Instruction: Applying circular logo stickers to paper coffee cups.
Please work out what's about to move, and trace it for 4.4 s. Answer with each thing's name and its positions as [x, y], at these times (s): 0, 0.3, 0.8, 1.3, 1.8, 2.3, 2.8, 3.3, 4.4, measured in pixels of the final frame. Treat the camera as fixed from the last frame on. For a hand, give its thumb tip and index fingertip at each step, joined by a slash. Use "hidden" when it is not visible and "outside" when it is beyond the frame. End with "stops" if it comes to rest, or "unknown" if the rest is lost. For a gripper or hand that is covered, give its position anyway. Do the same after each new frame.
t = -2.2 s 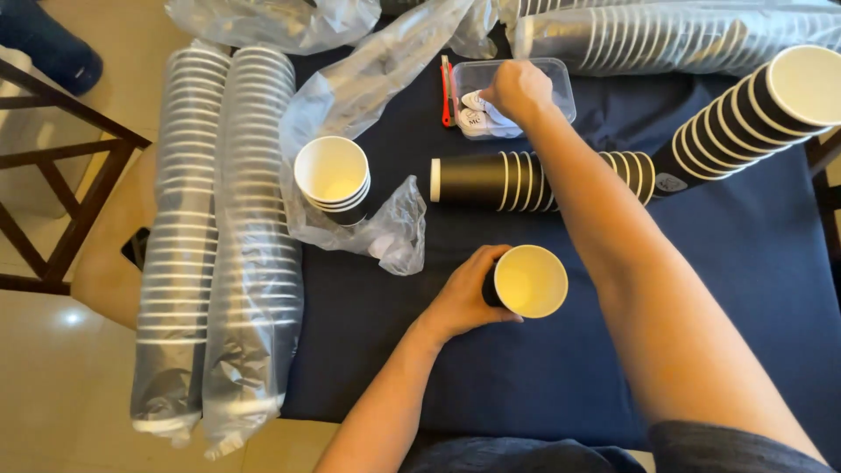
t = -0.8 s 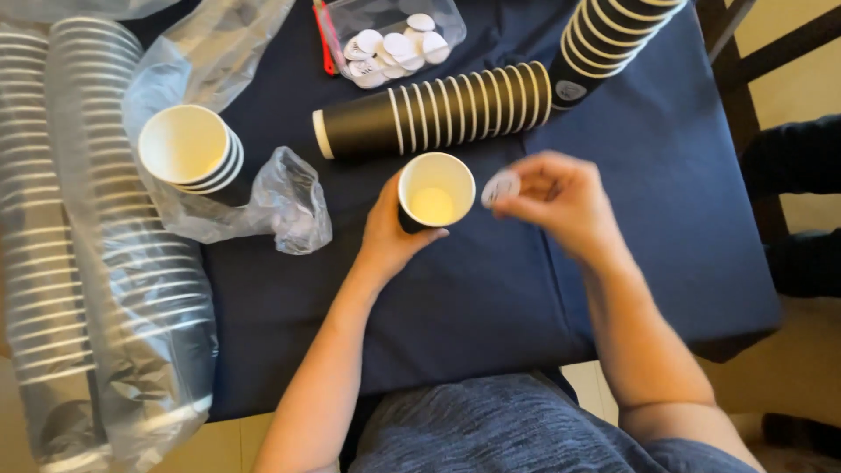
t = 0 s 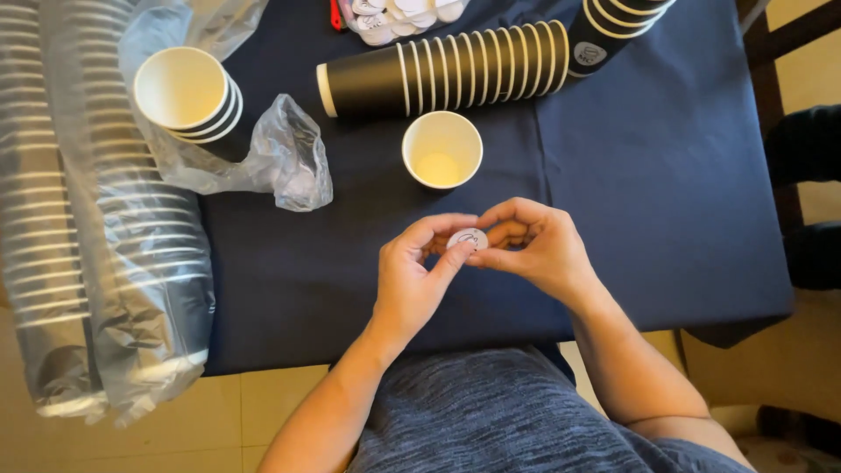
round white logo sticker: [468, 242] [467, 252] [478, 255] [471, 252] [475, 256] [473, 253] [476, 254] [478, 255] [483, 258]
left hand: [475, 242]/[473, 216] [474, 248]/[471, 229] [486, 255]/[482, 230] [484, 247]/[480, 225] [491, 254]/[484, 229] [488, 253]/[480, 229] [490, 253]/[482, 232] [493, 252]/[487, 230] [499, 257]/[492, 233]
right hand: [471, 264]/[476, 223] [491, 246]/[484, 246] [495, 253]/[493, 252] [490, 251]/[486, 255] [495, 258]/[491, 260] [491, 254]/[484, 257] [494, 256]/[484, 257] [497, 255]/[489, 258] [501, 263]/[494, 263]

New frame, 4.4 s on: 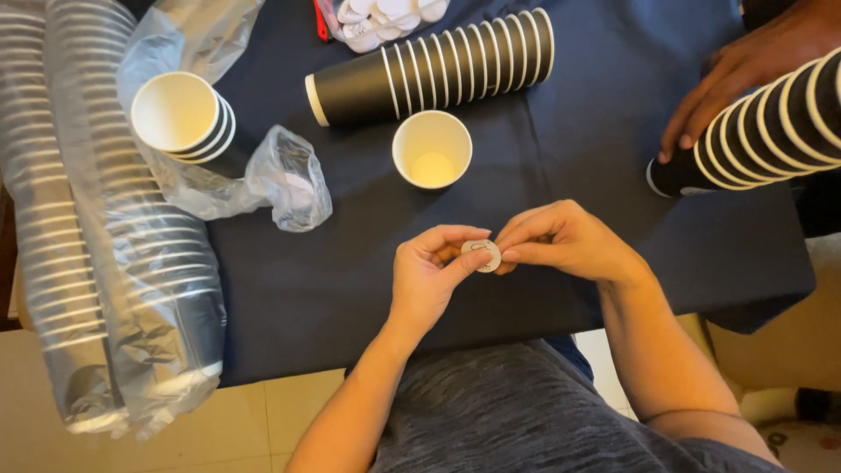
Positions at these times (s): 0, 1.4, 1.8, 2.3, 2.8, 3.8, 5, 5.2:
round white logo sticker: [481, 255] [487, 262] [484, 262] [480, 263] [484, 270] stops
left hand: [497, 253]/[488, 229] [505, 260]/[497, 235] [502, 259]/[495, 237] [499, 263]/[490, 242] [503, 269]/[493, 245] [505, 274]/[500, 253] stops
right hand: [499, 259]/[492, 259] [504, 265]/[499, 266] [502, 266]/[495, 267] [501, 268]/[495, 270] [504, 272]/[497, 275] [506, 278]/[501, 281] stops

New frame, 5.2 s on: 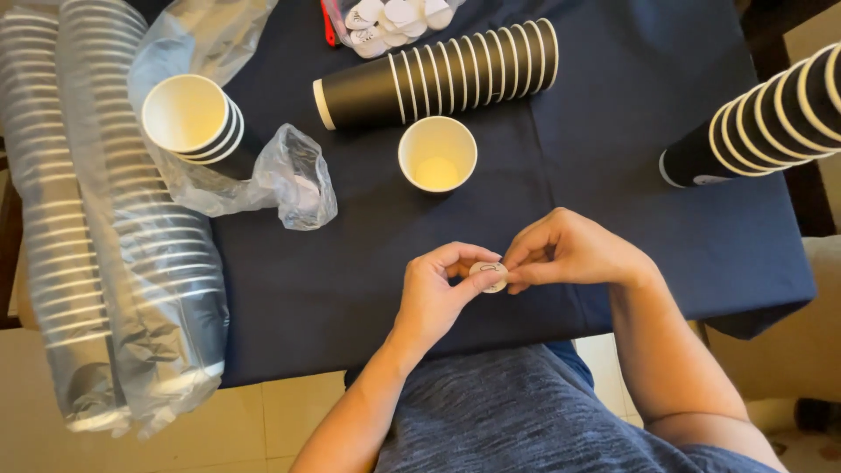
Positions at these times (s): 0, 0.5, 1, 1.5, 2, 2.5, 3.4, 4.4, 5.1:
black paper cup: [438, 155] [438, 155] [438, 155] [438, 155] [438, 155] [438, 155] [438, 155] [434, 164] [455, 210]
round white logo sticker: [488, 276] [490, 278] [490, 282] [476, 274] [459, 265] [442, 278] [451, 270] [512, 231] [498, 226]
round sticker backing paper: hidden hidden hidden hidden [475, 227] [319, 164] hidden hidden hidden
left hand: [503, 276]/[498, 255] [506, 278]/[500, 256] [507, 281]/[512, 256] [499, 279]/[508, 276] [461, 273]/[454, 274] [378, 235]/[438, 263] [398, 224]/[455, 256] [451, 219]/[398, 128] [463, 223]/[449, 188]
right hand: [506, 283]/[505, 285] [511, 279]/[504, 284] [506, 283]/[503, 287] [504, 279]/[498, 279] [498, 222]/[499, 222] [341, 150]/[341, 155] [463, 270]/[480, 261] [523, 238]/[531, 238] [512, 235]/[517, 239]

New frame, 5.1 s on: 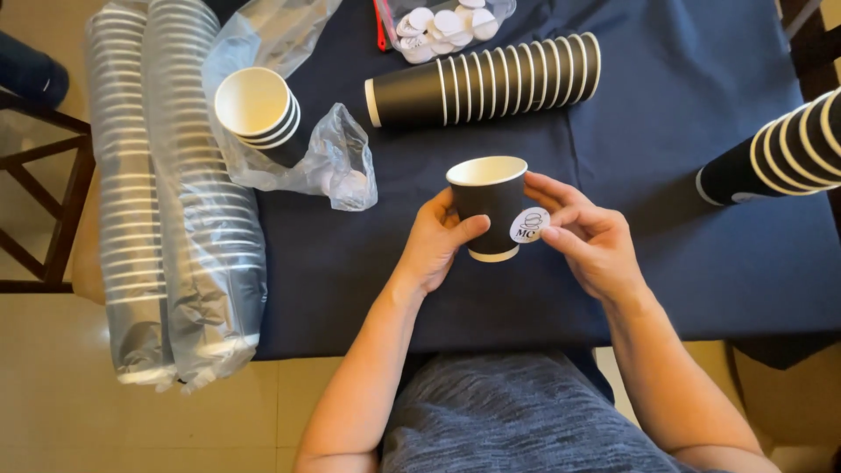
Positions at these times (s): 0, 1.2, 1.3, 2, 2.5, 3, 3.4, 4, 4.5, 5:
black paper cup: [489, 206] [499, 213] [499, 213] [500, 213] [498, 213] [496, 213] [500, 217] [511, 227] [519, 236] [520, 234]
round white logo sticker: [530, 225] [506, 231] [507, 232] [509, 229] [508, 228] [504, 228] [509, 235] [517, 240] [524, 250] [527, 253]
left hand: [495, 221]/[483, 187] [481, 211]/[470, 156] [482, 214]/[470, 156] [502, 221]/[470, 156] [501, 220]/[470, 158] [497, 217]/[470, 158] [488, 213]/[472, 161] [491, 214]/[486, 175] [499, 219]/[499, 181] [504, 225]/[499, 183]
right hand: [543, 233]/[547, 238] [526, 230]/[529, 232] [526, 231]/[527, 232] [526, 228]/[528, 228] [525, 227]/[526, 229] [524, 227]/[530, 229] [521, 226]/[546, 220] [512, 259]/[582, 153] [532, 238]/[529, 180] [520, 238]/[533, 206]

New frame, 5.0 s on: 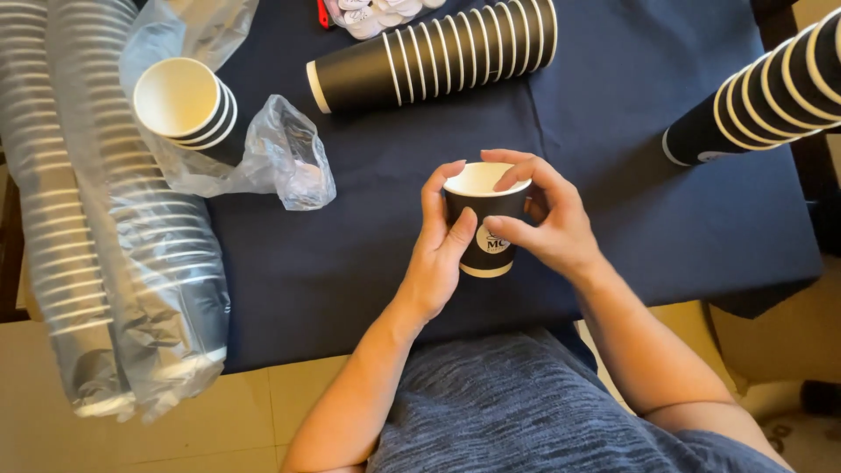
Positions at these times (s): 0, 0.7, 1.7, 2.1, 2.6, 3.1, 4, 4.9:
black paper cup: [486, 217] [490, 222] outside outside outside hidden hidden hidden
round white logo sticker: [494, 236] [494, 244] outside hidden hidden hidden hidden hidden
left hand: [467, 210]/[459, 165] [454, 210]/[452, 158] [449, 252]/[424, 184] [434, 254]/[414, 192] [400, 247]/[395, 223] [363, 223]/[364, 198] [372, 170]/[384, 155] [326, 164]/[238, 144]
right hand: [486, 222]/[497, 186] [500, 257]/[498, 162] outside outside [496, 157]/[484, 131] [367, 126]/[329, 52] [330, 94]/[301, 34] unknown

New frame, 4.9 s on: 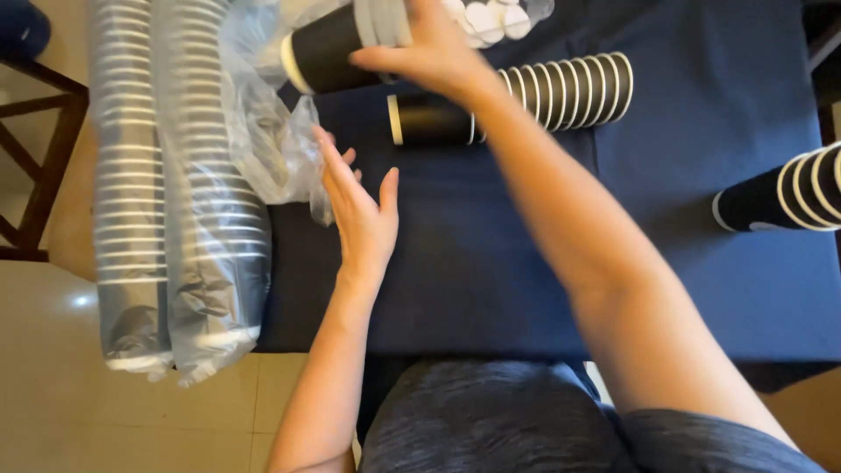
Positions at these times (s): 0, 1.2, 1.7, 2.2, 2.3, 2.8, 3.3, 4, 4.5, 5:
short stack of black paper cups: hidden [540, 127] [374, 31] [384, 40] [386, 21] stops
black paper cup: hidden [470, 209] [491, 228] [495, 223] [492, 226] stops
empty clear plastic sleeve: [260, 105] [260, 105] [260, 105] [260, 105] [260, 105] [293, 123] [284, 110] [260, 78] stops
round white logo sticker: hidden hidden hidden hidden hidden hidden hidden hidden outside [572, 210]
left hand: [394, 167]/[320, 134] [484, 257]/[459, 175] [498, 266]/[482, 198] [500, 288]/[468, 185] [485, 283]/[458, 199] [378, 181]/[354, 130] [398, 181]/[370, 134] [389, 176]/[383, 148] [386, 192]/[401, 172] [500, 260]/[439, 178]

